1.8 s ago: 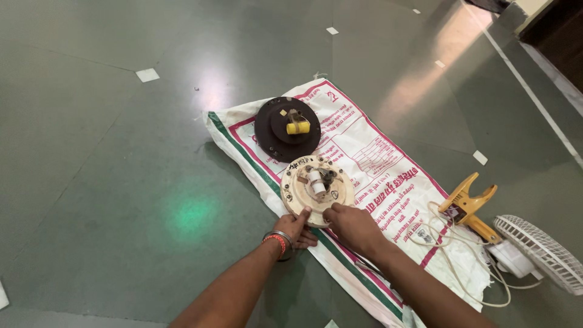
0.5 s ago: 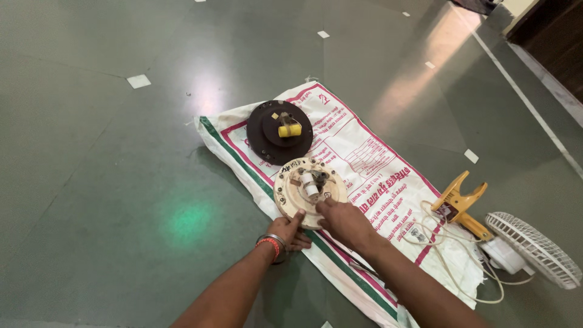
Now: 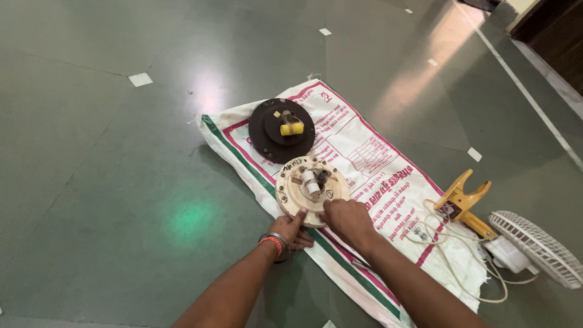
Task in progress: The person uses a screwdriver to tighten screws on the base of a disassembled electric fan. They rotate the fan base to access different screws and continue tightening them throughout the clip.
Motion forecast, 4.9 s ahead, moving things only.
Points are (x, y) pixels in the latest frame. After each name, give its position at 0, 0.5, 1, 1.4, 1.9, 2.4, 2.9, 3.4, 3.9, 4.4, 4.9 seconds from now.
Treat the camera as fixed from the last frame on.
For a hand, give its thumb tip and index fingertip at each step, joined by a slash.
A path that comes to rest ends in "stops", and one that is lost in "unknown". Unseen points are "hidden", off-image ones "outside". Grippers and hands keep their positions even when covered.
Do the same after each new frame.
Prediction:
small green-handled screwdriver: hidden hidden hidden hidden hidden hidden hidden hidden hidden (368, 247) (379, 225)
right hand: (322, 217)/(330, 214) (320, 218)/(331, 219) (330, 222)/(328, 218) (323, 218)/(328, 212) (322, 220)/(330, 216) (322, 225)/(320, 215) (326, 219)/(330, 216) (326, 224)/(328, 217) (332, 213)/(341, 225) (372, 259)/(376, 250) (395, 236)/(391, 225)

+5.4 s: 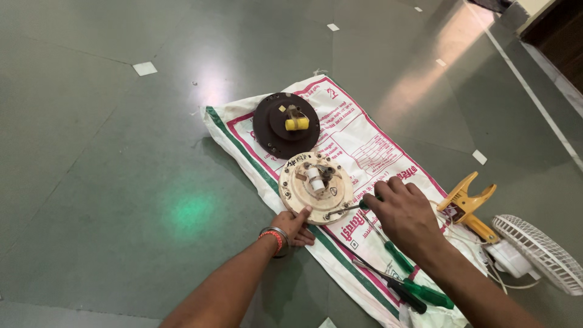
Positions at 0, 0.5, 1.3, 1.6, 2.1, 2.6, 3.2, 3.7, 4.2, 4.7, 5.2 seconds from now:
cream round fan motor base: (316, 188) (316, 187) (317, 189) (316, 188) (322, 188) (320, 189) (319, 188) (323, 185) (316, 187) (337, 170) (353, 127)
small green-handled screwdriver: (358, 206) (355, 206) (352, 206) (345, 211) (348, 221) (352, 218) (344, 219) (339, 224) (383, 259) (378, 258) (375, 256)
left hand: (309, 205)/(307, 226) (309, 205)/(308, 226) (309, 205)/(307, 227) (309, 207)/(307, 224) (308, 208)/(306, 219) (308, 209)/(306, 220) (308, 207)/(307, 219) (308, 208)/(308, 217) (304, 204)/(304, 210) (323, 184)/(322, 189) (338, 137)/(333, 141)
right hand: (379, 209)/(369, 200) (374, 209)/(359, 197) (370, 208)/(358, 197) (367, 211)/(354, 199) (354, 226)/(369, 227) (357, 216)/(372, 229) (362, 221)/(364, 214) (357, 233)/(360, 235) (387, 273)/(396, 266) (386, 270)/(386, 262) (389, 261)/(388, 253)

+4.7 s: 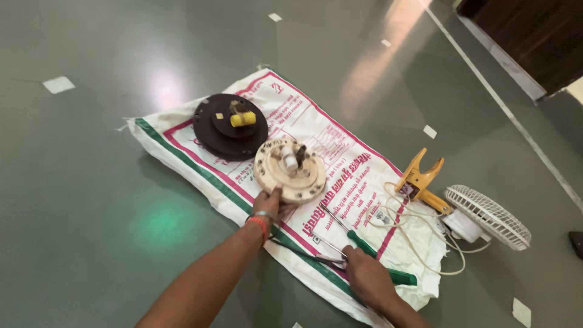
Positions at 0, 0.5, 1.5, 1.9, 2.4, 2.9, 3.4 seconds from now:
cream round fan motor base: (290, 170) (303, 124) (318, 128) stops
small green-handled screwdriver: (342, 252) (339, 251) (344, 229) (340, 237) stops
left hand: (279, 186)/(280, 191) (291, 136)/(287, 140) (341, 195)/(337, 189) (355, 199)/(355, 184) (402, 222)/(406, 203) (390, 223)/(392, 205) (386, 205)/(386, 188)
right hand: (346, 264)/(346, 256) (348, 256)/(347, 247) (356, 237)/(355, 221) (421, 205)/(434, 180) (479, 242)/(505, 209) (488, 236)/(505, 210) (504, 222)/(516, 196)

